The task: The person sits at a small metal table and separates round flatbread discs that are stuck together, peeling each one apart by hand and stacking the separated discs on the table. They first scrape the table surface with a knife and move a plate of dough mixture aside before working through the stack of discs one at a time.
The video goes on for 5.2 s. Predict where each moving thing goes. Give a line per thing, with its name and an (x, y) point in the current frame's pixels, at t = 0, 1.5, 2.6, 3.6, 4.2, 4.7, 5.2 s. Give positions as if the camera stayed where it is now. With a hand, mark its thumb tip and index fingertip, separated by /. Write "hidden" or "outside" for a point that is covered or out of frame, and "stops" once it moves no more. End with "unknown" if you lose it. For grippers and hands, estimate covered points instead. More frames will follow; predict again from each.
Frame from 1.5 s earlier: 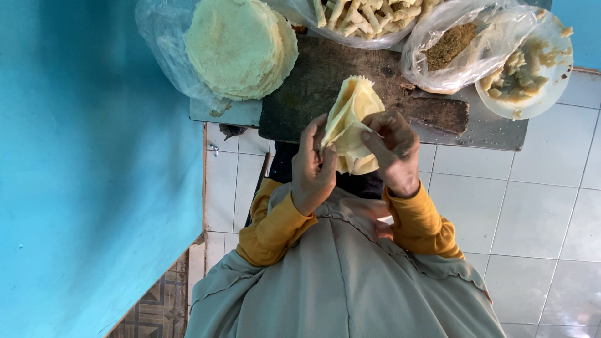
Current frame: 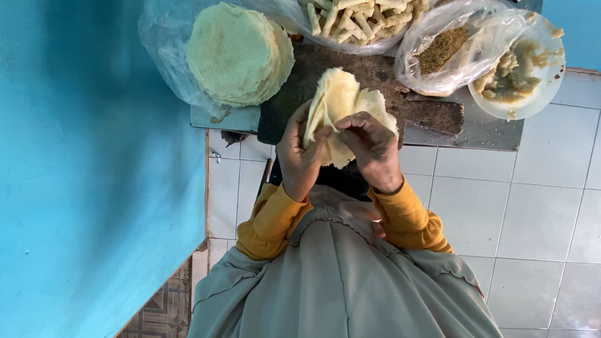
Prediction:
small stack of yellowish flatbread discs: (336, 113) (323, 138) (318, 148) (272, 105) (275, 87) stops
thin pale flatbread disc: hidden (359, 136) (373, 147) (389, 138) (374, 140) (368, 130) (360, 130)
left hand: (326, 131)/(312, 105) (310, 135)/(307, 122) (295, 141)/(297, 140) (239, 120)/(236, 102) (334, 106)/(323, 80) (337, 105)/(335, 104) (326, 106)/(328, 108)
right hand: (347, 135)/(345, 125) (370, 142)/(376, 131) (386, 135)/(379, 138) (422, 125)/(413, 122) (397, 118)/(390, 123) (385, 113)/(376, 118) (383, 112)/(386, 126)

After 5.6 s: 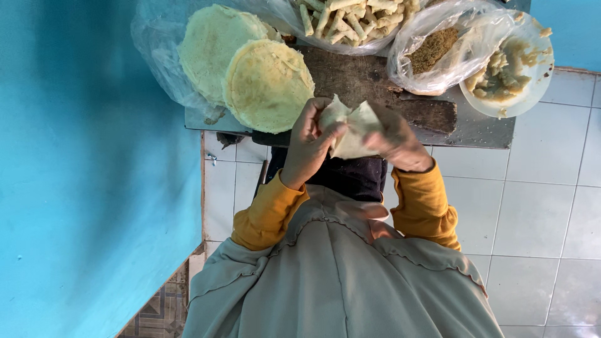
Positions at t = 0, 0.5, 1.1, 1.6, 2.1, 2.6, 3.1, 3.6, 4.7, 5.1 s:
thin pale flatbread disc: (351, 129) (352, 132) (349, 127) (346, 125) (352, 127) (354, 141) (353, 143) (361, 138) (351, 94) (349, 101)
thin pale flatbread disc: hidden hidden hidden hidden hidden (339, 118) (338, 119) (325, 116) hidden hidden
left hand: (340, 124)/(334, 108) (344, 138)/(332, 109) (334, 142)/(331, 126) (334, 137)/(326, 126) (333, 139)/(328, 123) (336, 130)/(329, 123) (340, 133)/(337, 119) (318, 125)/(317, 115) (325, 135)/(326, 113) (324, 134)/(316, 130)
right hand: (365, 136)/(351, 111) (352, 138)/(350, 124) (350, 146)/(348, 132) (347, 141)/(343, 129) (354, 146)/(350, 130) (353, 139)/(354, 127) (352, 137)/(352, 125) (371, 122)/(367, 122) (367, 137)/(359, 121) (373, 137)/(366, 132)

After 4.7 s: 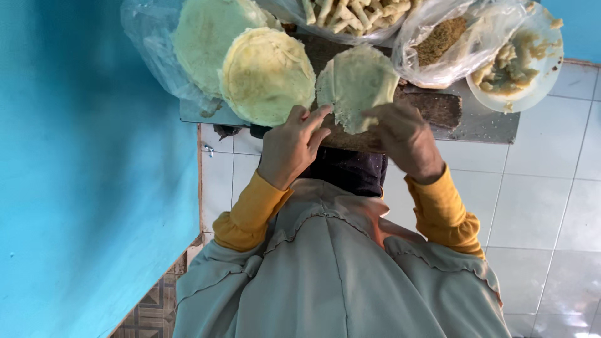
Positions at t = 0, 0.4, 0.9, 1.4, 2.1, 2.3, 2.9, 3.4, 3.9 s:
small stack of yellowish flatbread discs: (268, 77) (268, 77) (268, 77) (268, 77) (268, 77) (268, 77) (268, 77) (270, 77) (282, 89)
thin pale flatbread disc: hidden hidden (329, 134) (355, 133) (382, 68) (353, 87) (353, 97) stops
left hand: (326, 130)/(328, 106) (325, 128)/(318, 124) (333, 138)/(327, 132) (333, 120)/(331, 121) (340, 87)/(337, 80) (328, 109)/(330, 107) (324, 127)/(328, 122) (270, 73)/(233, 36) (268, 87)/(255, 71)
right hand: (369, 132)/(362, 116) (375, 131)/(369, 126) (382, 130)/(380, 115) (380, 125)/(379, 113) (406, 90)/(410, 82) (379, 109)/(373, 106) (381, 123)/(371, 118) (333, 125)/(325, 106) (323, 119)/(330, 89)

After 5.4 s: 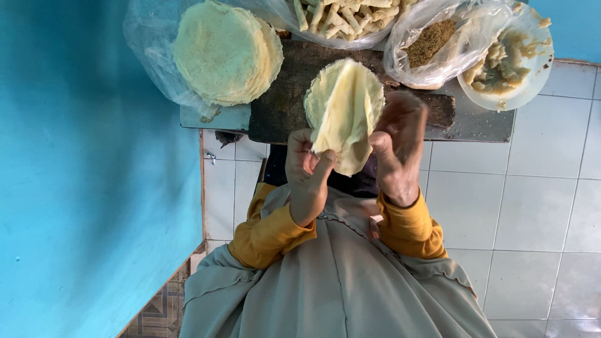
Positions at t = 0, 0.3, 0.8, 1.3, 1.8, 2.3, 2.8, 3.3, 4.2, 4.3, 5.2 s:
small stack of yellowish flatbread discs: (343, 117) (338, 125) (333, 130) (327, 137) (327, 139) (355, 142) (329, 150) (286, 157) (300, 167) stops
thin pale flatbread disc: hidden hidden hidden (357, 136) (362, 144) (381, 133) (378, 125) (415, 105) (342, 97) stops
left hand: (333, 153)/(320, 133) (333, 164)/(318, 123) (323, 166)/(313, 153) (304, 157)/(304, 150) (301, 158)/(296, 148) (311, 170)/(314, 120) (317, 144)/(319, 122) (248, 142)/(249, 129) (331, 139)/(329, 116) (331, 139)/(329, 119) (330, 140)/(323, 124)
right hand: (367, 136)/(383, 102) (348, 148)/(353, 132) (390, 131)/(380, 104) (382, 141)/(381, 130) (381, 132)/(380, 125) (393, 138)/(392, 124) (402, 118)/(405, 119) (448, 92)/(449, 85) (361, 135)/(342, 118) (364, 134)/(345, 119) (380, 100)/(385, 94)

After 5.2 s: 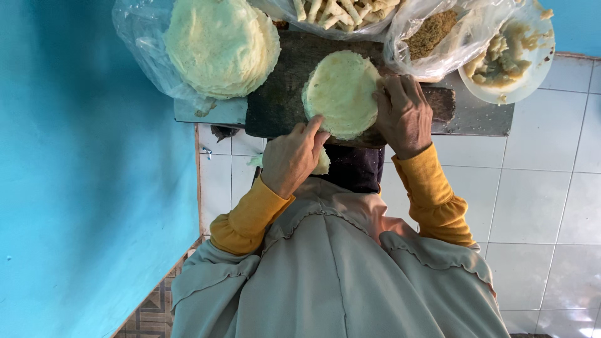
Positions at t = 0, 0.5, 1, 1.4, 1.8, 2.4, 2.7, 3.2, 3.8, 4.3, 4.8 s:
small stack of yellowish flatbread discs: (299, 160) (325, 148) (350, 127) (336, 125) (317, 104) (322, 114) (320, 119) (320, 121) (318, 118) (324, 122) (322, 116)
left hand: (327, 135)/(320, 117) (301, 112)/(314, 115) (306, 128)/(317, 137) (293, 130)/(310, 132) (302, 142)/(301, 121) (324, 152)/(326, 138) (334, 160)/(331, 152) (328, 161)/(322, 139) (324, 154)/(319, 137) (325, 155)/(312, 138) (324, 148)/(306, 131)
right hand: (379, 93)/(385, 87) (347, 160)/(343, 129) (380, 107)/(375, 85) (370, 93)/(374, 66) (331, 147)/(333, 128) (335, 149)/(348, 136) (354, 142)/(356, 136) (349, 141)/(351, 138) (337, 147)/(343, 133) (349, 141)/(348, 136) (347, 147)/(341, 141)

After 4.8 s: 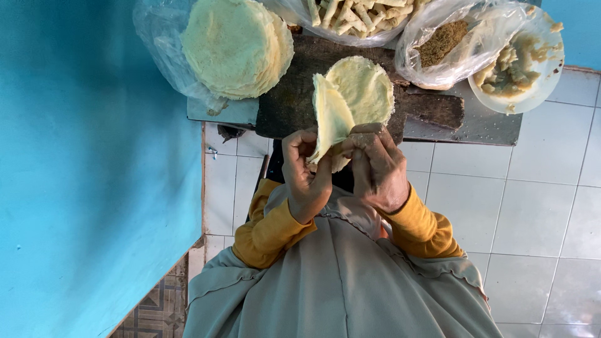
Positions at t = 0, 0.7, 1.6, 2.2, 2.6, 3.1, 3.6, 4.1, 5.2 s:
small stack of yellowish flatbread discs: (332, 120) (325, 129) (334, 134) (334, 141) (329, 144) (322, 149) (296, 112) (255, 69) (256, 71)
thin pale flatbread disc: hidden hidden (347, 136) (361, 128) (352, 128) (369, 127) (398, 111) (417, 117) (338, 120)
left hand: (331, 152)/(315, 134) (342, 158)/(316, 127) (333, 156)/(323, 128) (334, 160)/(326, 137) (319, 151)/(312, 127) (310, 147)/(309, 131) (266, 127)/(262, 103) (271, 94)/(228, 79) (327, 138)/(332, 114)
right hand: (354, 151)/(349, 145) (356, 145)/(351, 140) (364, 142)/(358, 144) (364, 129)/(368, 121) (370, 135)/(371, 127) (373, 124)/(379, 120) (431, 107)/(429, 91) (453, 110)/(437, 87) (344, 164)/(344, 156)

